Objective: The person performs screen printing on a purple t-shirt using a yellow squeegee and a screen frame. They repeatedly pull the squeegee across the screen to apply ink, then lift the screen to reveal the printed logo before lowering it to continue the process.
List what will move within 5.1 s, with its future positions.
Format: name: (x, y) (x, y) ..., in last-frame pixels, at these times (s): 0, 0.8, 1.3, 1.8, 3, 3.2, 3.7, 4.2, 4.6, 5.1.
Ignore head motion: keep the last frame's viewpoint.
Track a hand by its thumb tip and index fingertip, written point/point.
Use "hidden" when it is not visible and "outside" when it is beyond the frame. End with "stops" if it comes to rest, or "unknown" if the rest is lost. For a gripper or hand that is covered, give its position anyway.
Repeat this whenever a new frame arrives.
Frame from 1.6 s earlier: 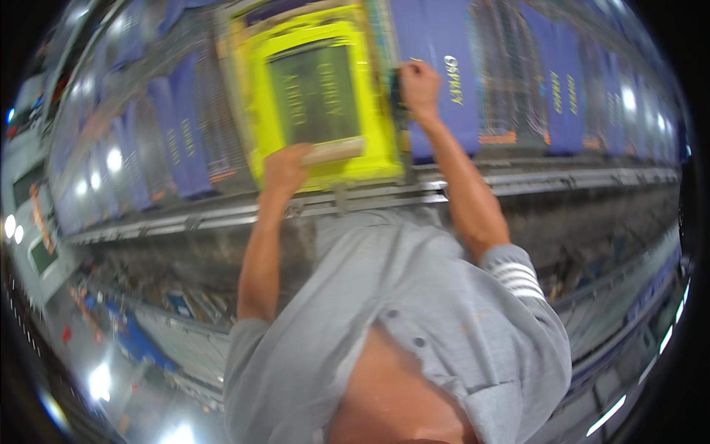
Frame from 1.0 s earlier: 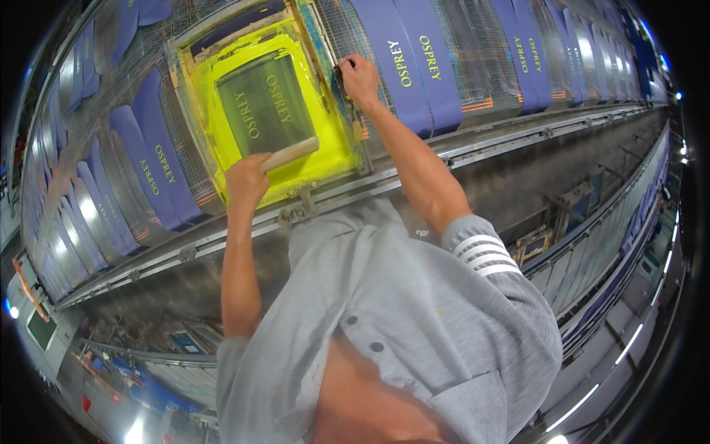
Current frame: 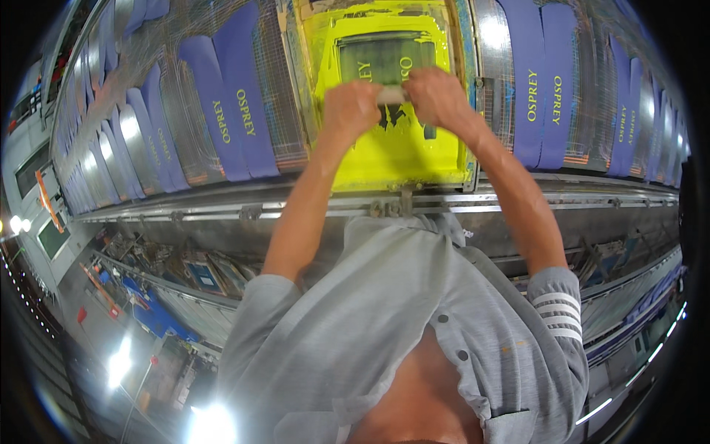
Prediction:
screen printing frame with yellow ink: (385, 87) (385, 87) (385, 87) (385, 87) (231, 111) (237, 108) (221, 116) stops
wooden-handled squeegee: (388, 95) (388, 78) (387, 79) (393, 128) (253, 162) (254, 160) (253, 141) (242, 101) (245, 133) (244, 126)
left hand: (369, 103)/(379, 90) (368, 85)/(379, 77) (365, 88)/(374, 81) (371, 132)/(384, 120) (231, 169)/(243, 156) (232, 167)/(244, 154) (234, 149)/(238, 144) (227, 112)/(237, 101) (229, 142)/(237, 135) (229, 135)/(238, 124)
right hand: (419, 95)/(416, 94) (419, 79)/(415, 78) (420, 84)/(417, 81) (421, 130)/(415, 126) (315, 74)/(320, 78) (316, 72)/(322, 76) (249, 90)/(262, 80) (263, 99)/(261, 99) (265, 133)/(265, 130) (262, 122)/(259, 122)

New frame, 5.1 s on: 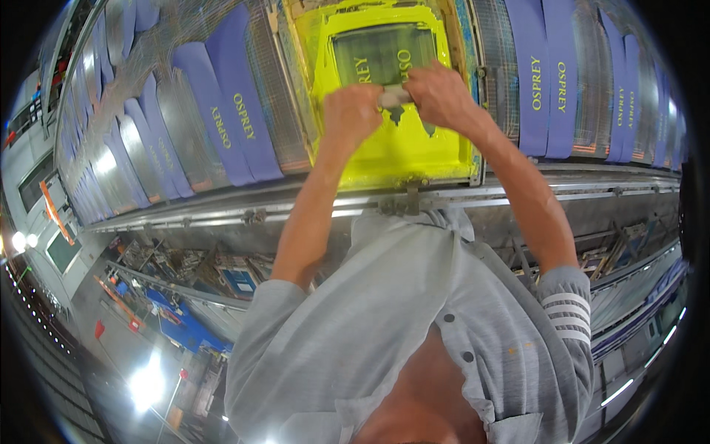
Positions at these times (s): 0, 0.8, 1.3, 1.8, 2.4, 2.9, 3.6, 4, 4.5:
screen printing frame with yellow ink: (386, 78) (386, 78) (386, 78) (294, 91) (225, 115) (239, 108) (252, 101) (257, 97) (257, 97)
wooden-handled squeegee: (393, 97) (388, 71) (406, 137) (319, 146) (252, 163) (242, 172) (236, 180) stops
left hand: (370, 105)/(380, 93) (365, 81)/(371, 75) (377, 146)/(389, 132) (294, 159)/(305, 143) (230, 170)/(240, 158) (222, 177)/(232, 163) (222, 181)/(229, 167) stops
right hand: (421, 94)/(415, 94) (419, 71)/(413, 69) (468, 60)/(479, 46) (407, 52)/(405, 53) (308, 75)/(315, 78) (295, 84)/(301, 88) (289, 89)/(292, 91) stops

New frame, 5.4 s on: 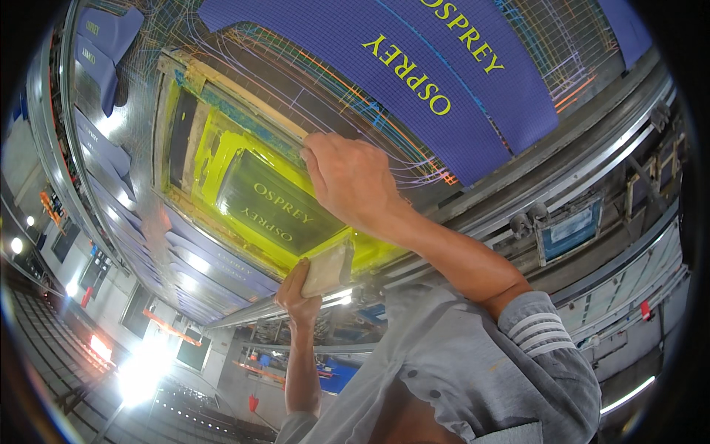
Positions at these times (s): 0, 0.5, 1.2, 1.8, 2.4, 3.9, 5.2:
screen printing frame with yellow ink: (271, 195) (271, 194) (270, 193) (269, 193) (271, 197) (261, 231) (261, 231)
wooden-handled squeegee: (324, 272) (324, 271) (326, 276) (325, 275) (321, 248) (327, 234) (297, 212)
left hand: (313, 274)/(305, 261) (312, 274)/(305, 260) (317, 276)/(306, 263) (315, 277)/(305, 263) (303, 267)/(302, 251) (318, 250)/(317, 242) (285, 231)/(287, 220)
right hand: (312, 155)/(316, 152) (312, 156)/(315, 153) (314, 158)/(318, 154) (315, 159)/(313, 151) (317, 140)/(322, 127) (396, 168)/(388, 165) (318, 200)/(317, 197)

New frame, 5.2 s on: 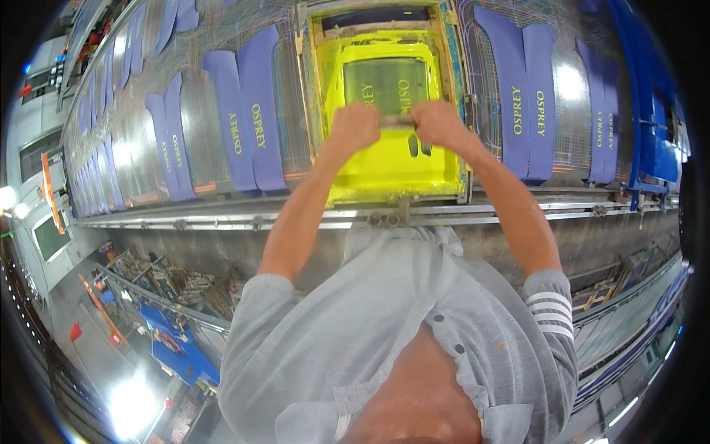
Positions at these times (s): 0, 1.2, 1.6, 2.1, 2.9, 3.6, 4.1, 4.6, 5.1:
screen printing frame with yellow ink: (385, 100) (385, 100) (385, 100) (374, 102) (282, 116) (253, 123) stops
wooden-handled squeegee: (395, 121) (394, 75) (396, 163) (383, 162) (272, 171) (258, 91) (265, 168) (255, 81) (263, 168)
left hand: (370, 126)/(373, 122) (368, 86)/(376, 78) (373, 166)/(386, 156) (356, 168)/(368, 153) (255, 177)/(263, 168) (244, 99)/(251, 94) (250, 174)/(260, 166) (237, 89)/(246, 83) (247, 173)/(259, 163)
right hand: (422, 124)/(420, 123) (418, 80)/(416, 80) (413, 161)/(416, 134) (471, 76)/(469, 86) (359, 86)/(365, 88) (267, 101)/(276, 87) (278, 168)/(278, 169) (274, 79)/(273, 77) (279, 168)/(280, 169)

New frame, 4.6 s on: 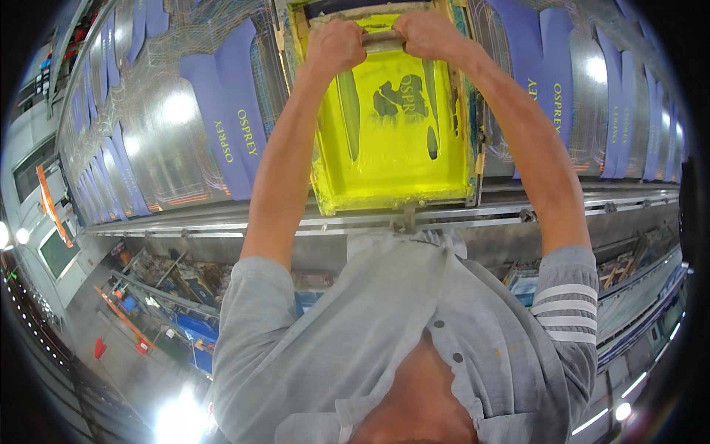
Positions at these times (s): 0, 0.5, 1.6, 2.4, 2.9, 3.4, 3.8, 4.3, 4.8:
screen printing frame with yellow ink: (387, 98) (387, 98) (387, 98) (244, 123) (247, 123) (225, 133) stops
wooden-handled squeegee: (380, 40) (391, 153) (402, 152) (262, 173) (259, 186) (235, 85) (251, 154) (234, 84) (253, 175)
left hand: (353, 46)/(363, 40) (368, 159)/(381, 146) (374, 159)/(388, 144) (241, 181)/(252, 168) (243, 190)/(246, 179) (219, 94)/(225, 88) (234, 162)/(244, 151) (215, 94)/(223, 88) (239, 181)/(246, 175)
right hand: (412, 42)/(407, 40) (417, 155)/(416, 156) (486, 74)/(496, 69) (328, 86)/(335, 89) (319, 83)/(329, 82) (249, 93)/(253, 78) (267, 152)/(268, 152) (255, 80)/(254, 74) (268, 173)/(271, 171)

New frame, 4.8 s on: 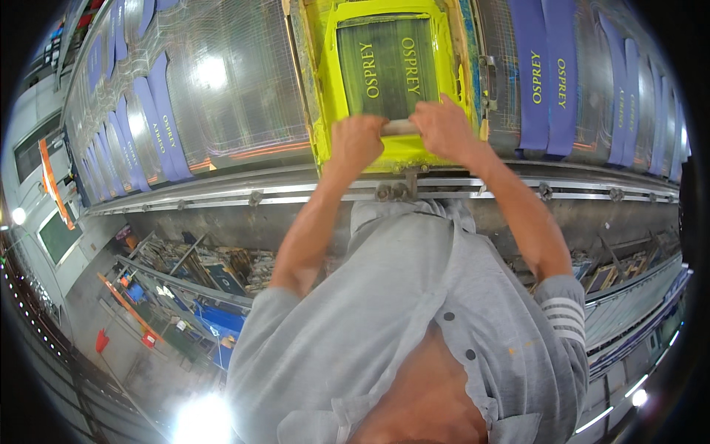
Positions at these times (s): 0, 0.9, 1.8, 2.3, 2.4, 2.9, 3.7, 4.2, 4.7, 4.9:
screen printing frame with yellow ink: (388, 64) (397, 57) (349, 70) (348, 57) (343, 41) (343, 39) (328, 42) stops
wooden-handled squeegee: (398, 127) (393, 128) (378, 138) (365, 117) (362, 98) (357, 98) (352, 79) (345, 12) (339, 48) (337, 0)
left hand: (376, 132)/(385, 126) (370, 136)/(380, 125) (354, 147)/(359, 143) (338, 129)/(349, 117) (334, 110)/(348, 96) (328, 107)/(341, 96) (320, 86)/(327, 79) (318, 21)/(329, 16) (312, 55)/(320, 53) (308, 7)/(320, 1)
right hand: (422, 127)/(422, 125) (410, 146)/(406, 131) (476, 27)/(481, 33) (460, 16)/(466, 20) (450, 4)/(454, 8) (448, 21)/(449, 24) (395, 4)/outside (377, 13)/(373, 12) (374, 48)/(369, 49) outside

